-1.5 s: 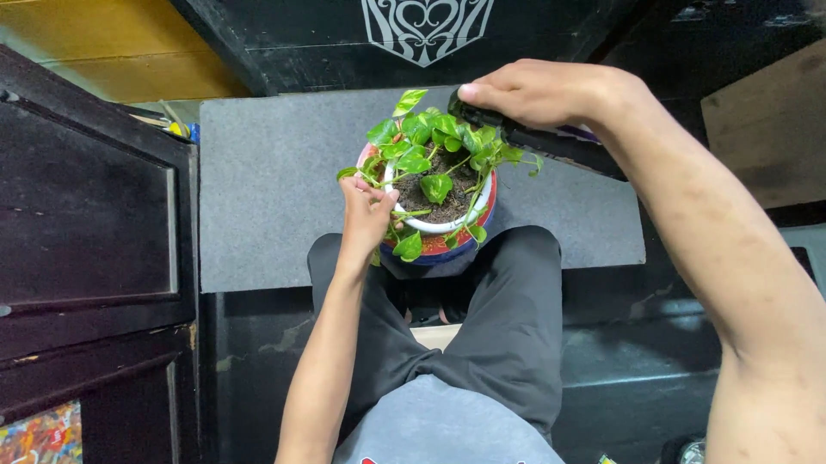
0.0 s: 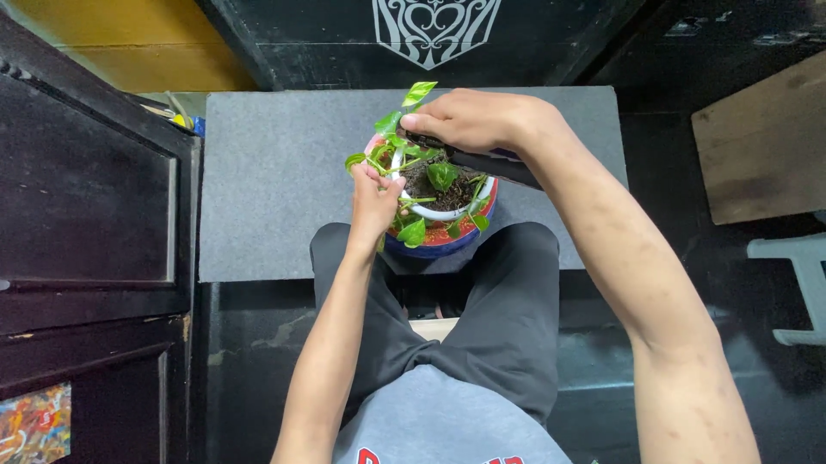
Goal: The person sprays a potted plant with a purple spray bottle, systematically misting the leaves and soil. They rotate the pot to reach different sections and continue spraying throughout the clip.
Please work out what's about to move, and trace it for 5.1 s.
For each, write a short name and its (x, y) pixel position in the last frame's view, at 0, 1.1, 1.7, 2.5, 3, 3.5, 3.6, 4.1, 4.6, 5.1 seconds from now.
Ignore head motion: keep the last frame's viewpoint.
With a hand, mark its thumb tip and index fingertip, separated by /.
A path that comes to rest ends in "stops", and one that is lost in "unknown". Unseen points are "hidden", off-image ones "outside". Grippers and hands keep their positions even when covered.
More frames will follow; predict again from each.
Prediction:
black spray bottle with purple label: (480, 159) (471, 162) (483, 164) (490, 169) (457, 175) (483, 155) (486, 154) (507, 153) (520, 156) (541, 164)
right hand: (406, 117)/(418, 140) (395, 122)/(415, 153) (407, 115)/(415, 134) (425, 107)/(433, 129) (387, 113)/(416, 141) (416, 90)/(413, 121) (423, 88)/(415, 99) (444, 84)/(447, 110) (456, 85)/(447, 84) (488, 93)/(479, 121)

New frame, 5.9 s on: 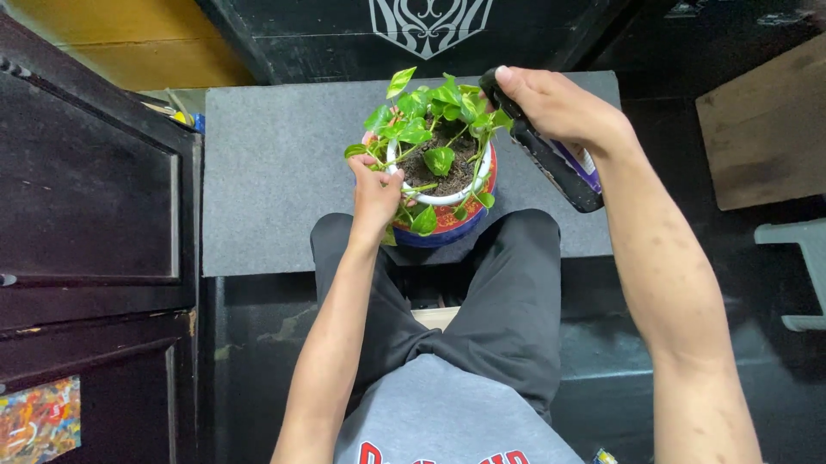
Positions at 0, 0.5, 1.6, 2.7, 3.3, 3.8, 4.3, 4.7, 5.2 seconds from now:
black spray bottle with purple label: (551, 155) (539, 162) (486, 168) (493, 160) (482, 166) (482, 165) (483, 158) (492, 158) (494, 157)
left hand: (400, 171)/(379, 164) (377, 140)/(366, 153) (397, 132)/(394, 148) (397, 140)/(397, 137) (399, 139)/(396, 138) (398, 137)/(396, 137) (399, 141)/(396, 140) stops
right hand: (497, 74)/(490, 87) (484, 85)/(473, 111) (418, 94)/(436, 126) (432, 81)/(423, 96) (414, 93)/(408, 108) (418, 97)/(416, 115) (421, 88)/(416, 108) (428, 86)/(422, 106) (431, 76)/(424, 95)

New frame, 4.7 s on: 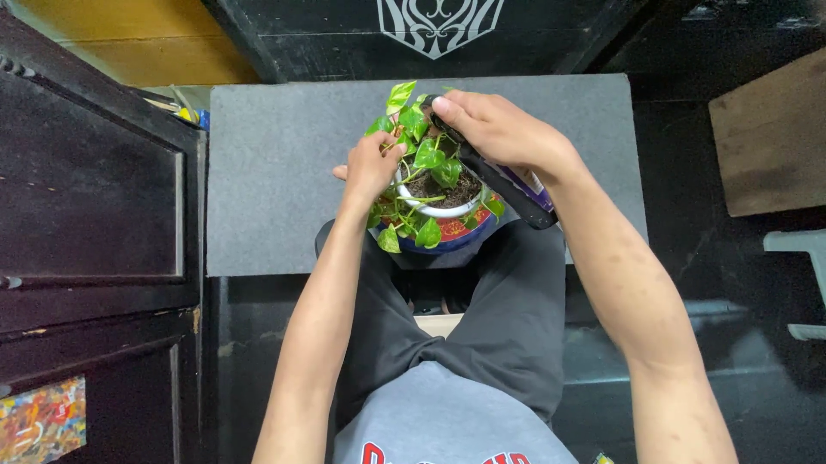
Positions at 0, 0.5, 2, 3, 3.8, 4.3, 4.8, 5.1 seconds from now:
black spray bottle with purple label: (501, 175) (503, 175) (494, 176) (501, 165) (495, 170) (492, 174) (484, 172) (486, 158)
left hand: (404, 149)/(400, 147) (402, 150)/(398, 151) (396, 152)/(393, 161) (393, 156)/(392, 166) (388, 165)/(387, 167) (405, 172)/(378, 158) stops
right hand: (436, 103)/(430, 119) (440, 93)/(431, 107) (429, 99)/(450, 131) (421, 98)/(420, 109) (415, 118)/(421, 135) (414, 131)/(425, 150) (398, 123)/(410, 147) (410, 105)/(413, 108)

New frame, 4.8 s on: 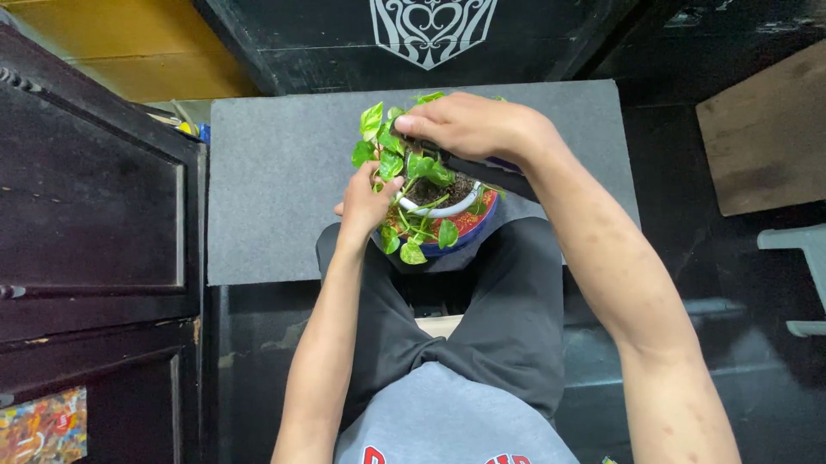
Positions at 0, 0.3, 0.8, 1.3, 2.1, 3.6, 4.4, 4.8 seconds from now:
black spray bottle with purple label: (480, 168) (482, 154) (478, 153) (473, 150) (506, 142) (496, 160) (508, 152) (522, 156)
right hand: (397, 121)/(409, 146) (408, 104)/(411, 109) (403, 98)/(411, 108) (396, 97)/(409, 109) (426, 78)/(429, 100) (427, 93)/(421, 111) (437, 80)/(436, 107) (454, 76)/(450, 101)

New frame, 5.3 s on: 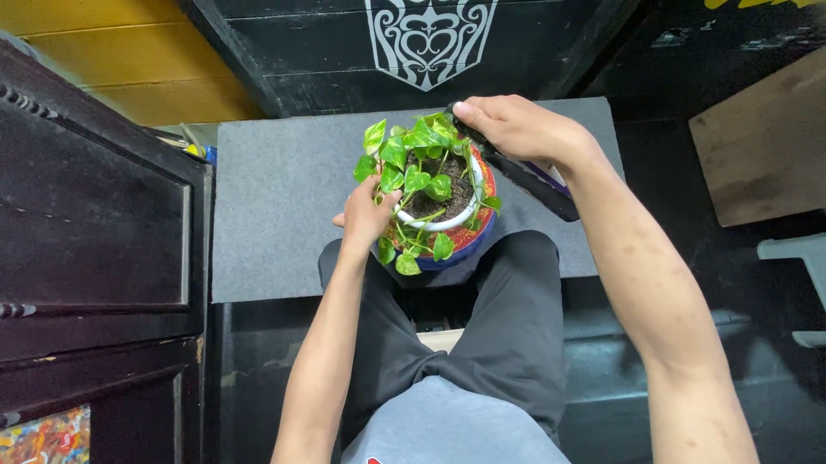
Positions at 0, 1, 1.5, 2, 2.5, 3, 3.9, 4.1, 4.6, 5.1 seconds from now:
black spray bottle with purple label: (523, 173) (527, 199) (529, 197) (523, 194) (519, 194) (515, 188) (510, 185) (510, 184) (512, 180) (510, 176)
right hand: (457, 103)/(454, 124) (486, 126)/(476, 133) (495, 121)/(486, 130) (500, 124)/(492, 118) (486, 122)/(476, 127) (482, 112)/(472, 127) (478, 106)/(471, 123) (476, 107)/(468, 126) (475, 98)/(464, 123) (473, 92)/(460, 117)

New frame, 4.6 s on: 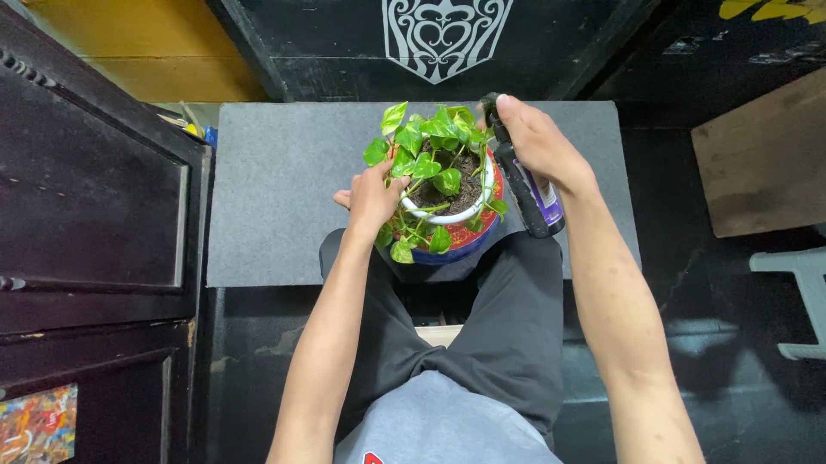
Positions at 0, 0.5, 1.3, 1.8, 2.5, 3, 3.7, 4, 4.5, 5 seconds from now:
black spray bottle with purple label: (527, 177) (525, 172) (525, 171) (529, 164) (525, 162) (526, 164) (520, 164) (515, 169) (526, 173) (543, 180)
right hand: (495, 91)/(480, 116) (495, 83)/(477, 110) (488, 84)/(472, 106) (502, 86)/(481, 116) (497, 87)/(472, 103) (498, 84)/(477, 113) (488, 86)/(464, 105) (476, 94)/(458, 112) (486, 91)/(477, 121) (501, 98)/(493, 116)

